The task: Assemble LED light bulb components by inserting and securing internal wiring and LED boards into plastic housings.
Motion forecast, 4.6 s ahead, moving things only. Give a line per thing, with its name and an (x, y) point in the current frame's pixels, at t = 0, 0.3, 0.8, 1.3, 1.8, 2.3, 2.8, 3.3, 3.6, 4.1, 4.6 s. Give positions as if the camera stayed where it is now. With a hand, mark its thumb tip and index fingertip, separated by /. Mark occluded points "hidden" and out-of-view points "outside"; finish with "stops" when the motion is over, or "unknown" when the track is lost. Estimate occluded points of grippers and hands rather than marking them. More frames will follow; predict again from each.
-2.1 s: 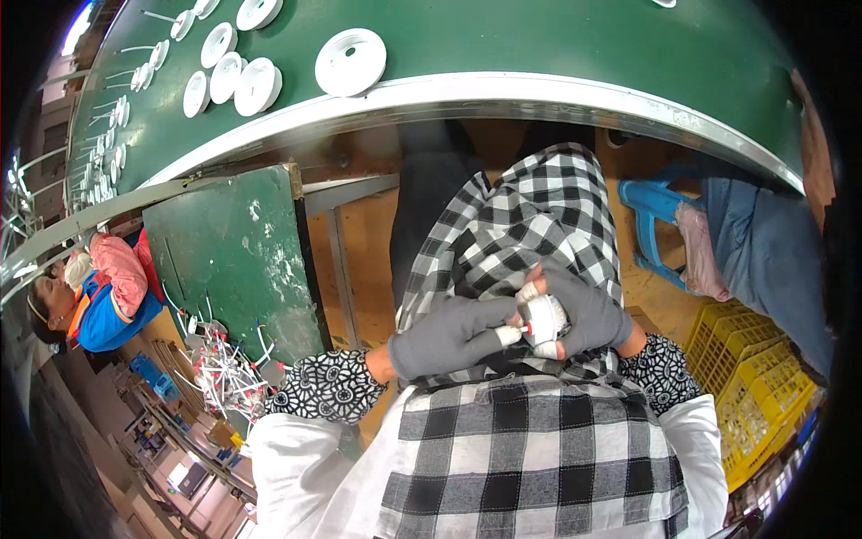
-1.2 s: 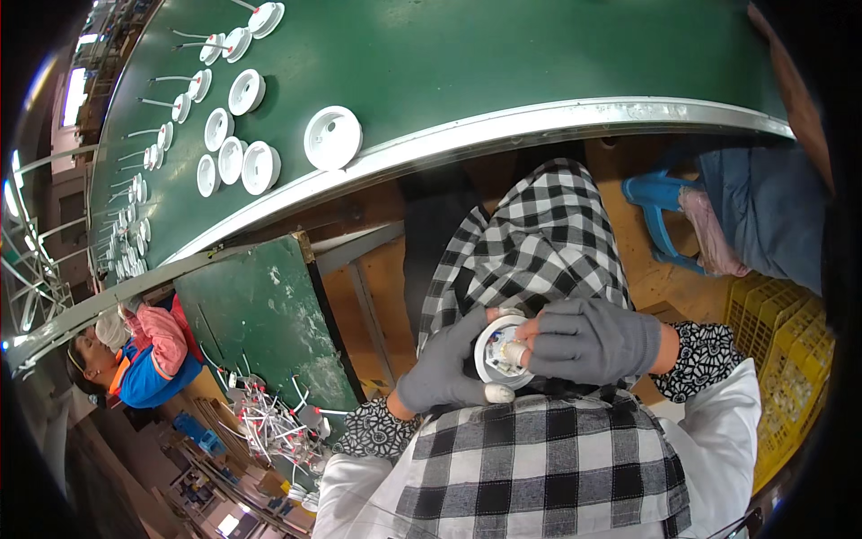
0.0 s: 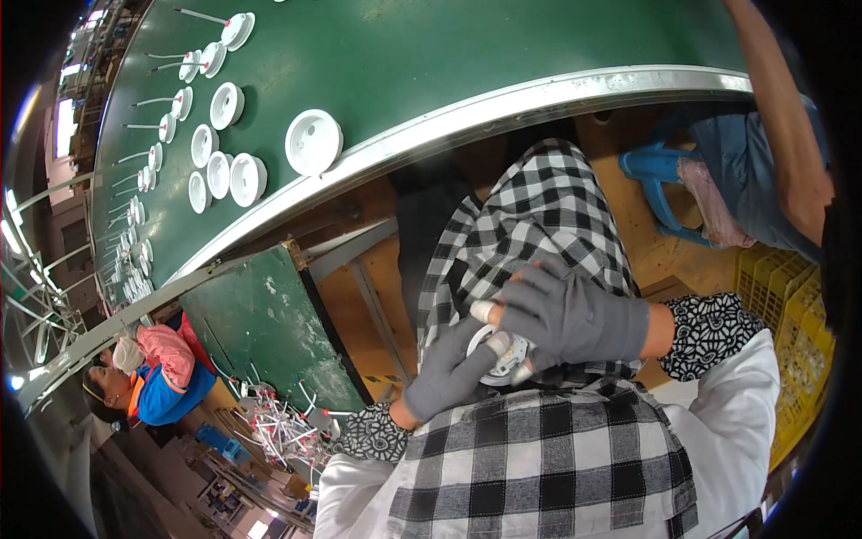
white lamp housing with wired LED board: (498, 354) (497, 336) (507, 342) (504, 341) (509, 338) (493, 328) (498, 334) (499, 338) (544, 186) outside outside
left hand: (494, 346)/(505, 320) (495, 330)/(503, 301) (524, 390)/(508, 303) (526, 384)/(506, 301) (534, 377)/(510, 299) (525, 366)/(491, 291) (530, 372)/(492, 296) (527, 372)/(501, 297) (453, 288)/(379, 231) (372, 210)/(306, 176) (316, 388)/(310, 391)
right hand: (519, 376)/(489, 308) (520, 340)/(515, 319) (508, 336)/(503, 327) (504, 339)/(494, 322) (509, 341)/(497, 319) (511, 340)/(491, 299) (505, 322)/(498, 310) (505, 336)/(488, 309) (552, 198)/(535, 153) outside (500, 70)/(477, 54)

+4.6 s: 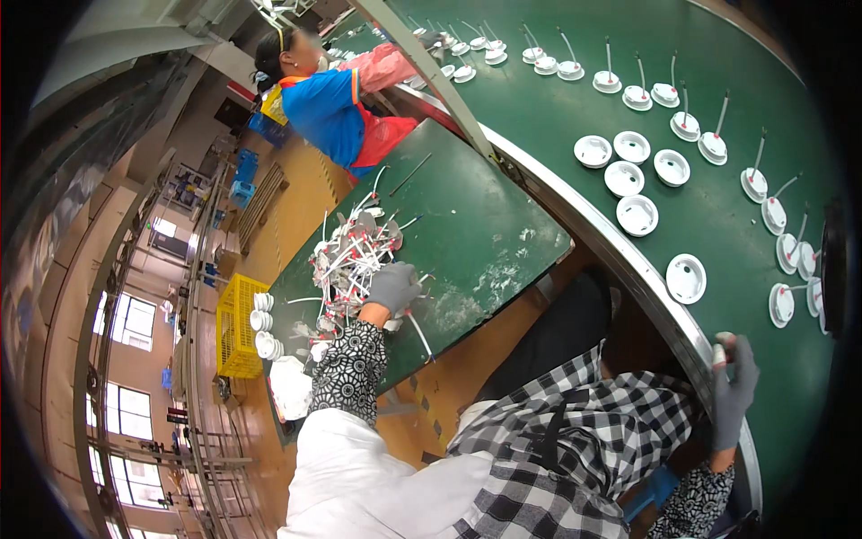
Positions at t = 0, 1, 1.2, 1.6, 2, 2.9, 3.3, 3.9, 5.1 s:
white plastic lamp housing: (686, 279) (686, 279) (686, 279) (686, 279) (686, 279) (701, 291) (699, 381) (665, 354) (647, 377)
LED board with white cable: hidden (622, 399) (645, 408) (631, 415) (653, 426) (735, 424) (716, 407) (731, 424) (641, 396)
left hand: (418, 287)/(410, 281) (595, 332)/(600, 344) (611, 346)/(613, 338) (608, 404)/(611, 402) (586, 407)/(589, 402) (693, 276)/(701, 261) (689, 370)/(693, 356) (639, 398)/(660, 330) (613, 400)/(638, 353)
right hand: (726, 354)/(732, 337) (615, 415)/(631, 386) (634, 399)/(632, 400) (647, 395)/(628, 405) (649, 419)/(638, 417) (747, 419)/(727, 421) (715, 393)/(719, 392) (735, 416)/(721, 410) (635, 415)/(647, 393)

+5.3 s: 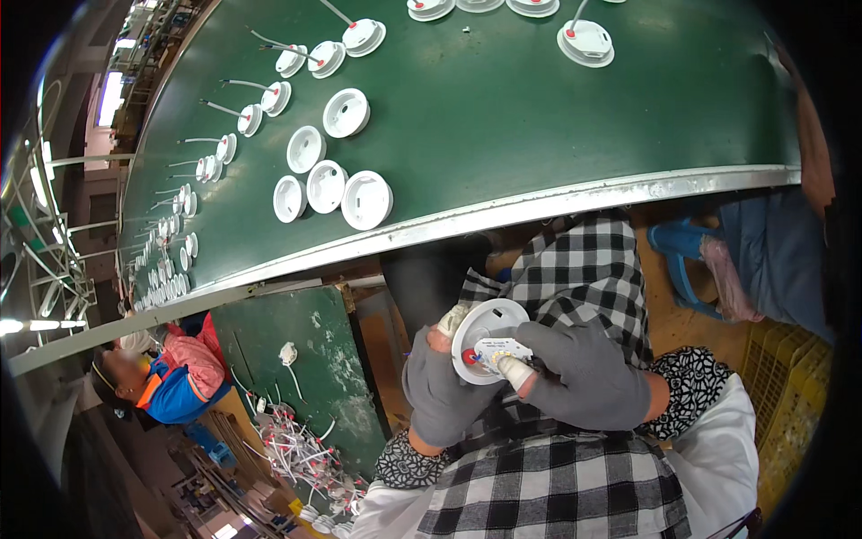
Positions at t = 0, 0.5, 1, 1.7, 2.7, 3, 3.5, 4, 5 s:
white plastic lamp housing: (490, 340) (488, 342) (499, 362) (511, 373) (559, 397) (555, 371) (523, 393) (530, 396) (524, 406)
LED board with white cable: (502, 353) (493, 351) (505, 376) (520, 382) hidden hidden (525, 391) (531, 398) (525, 408)
left hand: (507, 353)/(462, 317) (506, 359)/(467, 313) (477, 382)/(482, 353) (482, 392)/(497, 368) (532, 412)/(536, 407) (527, 401)/(521, 374) (537, 431)/(523, 358) (542, 432)/(532, 367) (520, 396)/(529, 374)
right hand: (512, 379)/(506, 339) (503, 392)/(510, 292) (505, 407)/(516, 307) (515, 425)/(510, 326) (562, 425)/(540, 381) (548, 406)/(540, 357) (560, 402)/(541, 383) (563, 411)/(552, 403) (554, 416)/(541, 408)

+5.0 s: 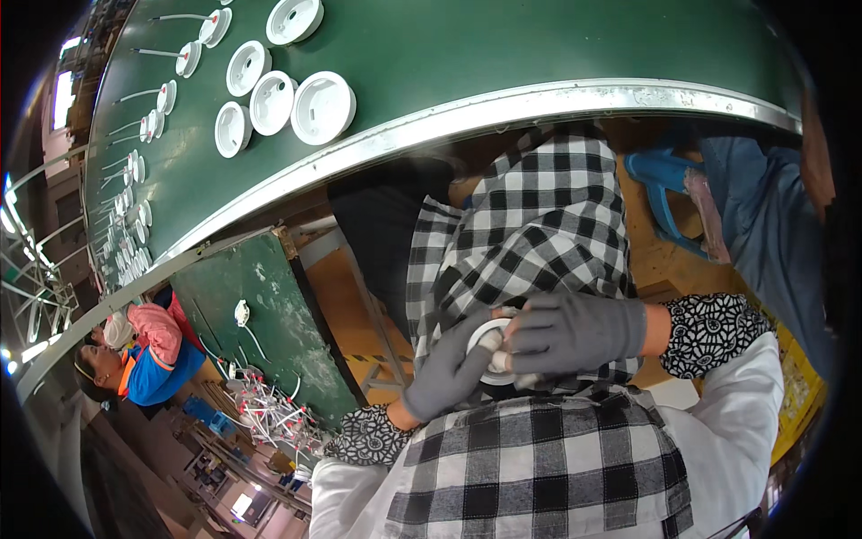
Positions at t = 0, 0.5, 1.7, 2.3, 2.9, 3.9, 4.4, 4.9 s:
white plastic lamp housing: (496, 352) (494, 342) (508, 352) (484, 328) (487, 333) (484, 327) outside outside
LED board with white cable: (497, 354) (495, 342) (507, 353) (483, 329) (486, 335) (482, 326) hidden hidden
left hand: (489, 340)/(500, 313) (476, 333)/(485, 305) (530, 389)/(511, 315) (528, 362)/(480, 296) (528, 364)/(480, 301) (523, 369)/(484, 287) (456, 283)/(416, 251) (381, 278)/(347, 260)
right hand: (531, 364)/(515, 355) (506, 333)/(509, 309) (507, 350)/(501, 338) (496, 337)/(487, 311) (495, 334)/(486, 314) (497, 338)/(481, 304) outside outside

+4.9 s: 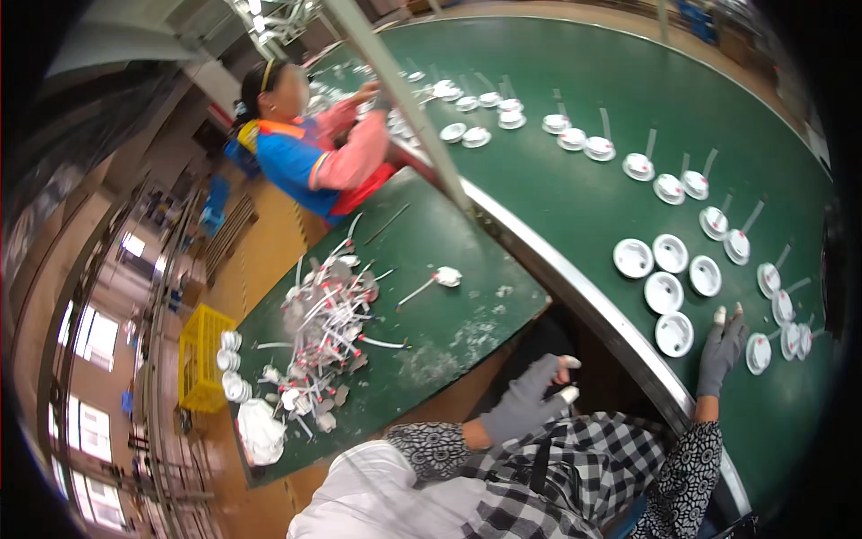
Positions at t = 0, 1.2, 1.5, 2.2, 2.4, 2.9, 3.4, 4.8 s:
LED board with white cable: (447, 276) (595, 408) (612, 424) (644, 452) (648, 452) (702, 453) (706, 459) (652, 498)
white plastic lamp housing: (704, 276) (704, 276) (704, 276) (704, 276) (704, 276) (704, 276) (714, 270) (611, 405)
left hand: (569, 390)/(569, 364) (574, 410)/(577, 400) (592, 430)/(597, 412) (575, 426)/(580, 415) (565, 424)/(575, 415) (655, 294)/(655, 284) (703, 260)/(702, 258) (597, 433)/(618, 374)
right hand: (721, 313)/(734, 306) (610, 371)/(604, 388) (627, 410)/(612, 424) (657, 437)/(645, 448) (659, 440)/(647, 446) (707, 446)/(695, 451) (711, 453)/(702, 451) (665, 480)/(660, 477)

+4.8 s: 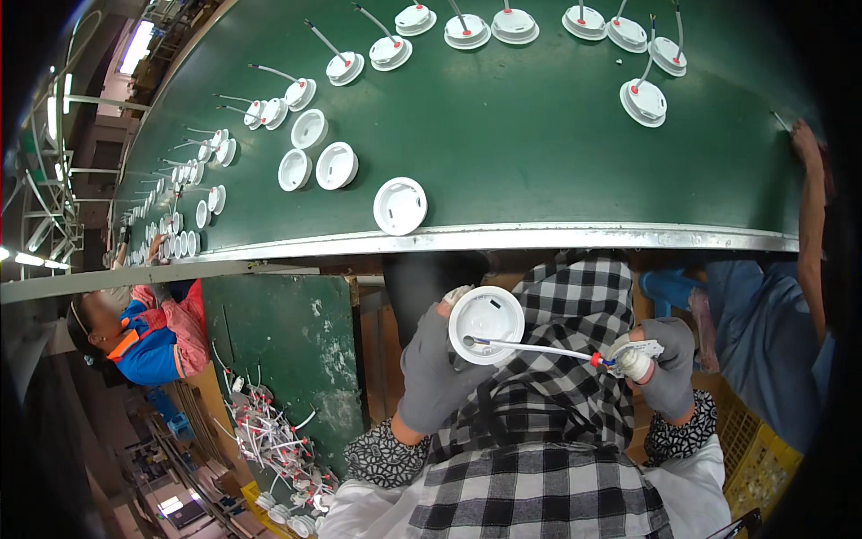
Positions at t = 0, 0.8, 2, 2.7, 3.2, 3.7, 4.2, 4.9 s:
LED board with white cable: (633, 357) (526, 371) (521, 382) hidden hidden hidden hidden hidden
white plastic lamp housing: (486, 325) (516, 357) (511, 371) (533, 406) (548, 411) (553, 400) stops
left hand: (504, 354)/(462, 292) (516, 381)/(497, 315) (486, 387)/(492, 372) (508, 420)/(511, 409) (522, 424)/(526, 417) (529, 414)/(536, 406) (529, 421)/(536, 411) (530, 417)/(532, 413)
right hand: (620, 357)/(613, 351) (532, 394)/(526, 357) (519, 417)/(544, 324) (530, 436)/(521, 374) (545, 439)/(533, 395) (549, 428)/(539, 378) (553, 437)/(538, 393) (556, 430)/(538, 389)

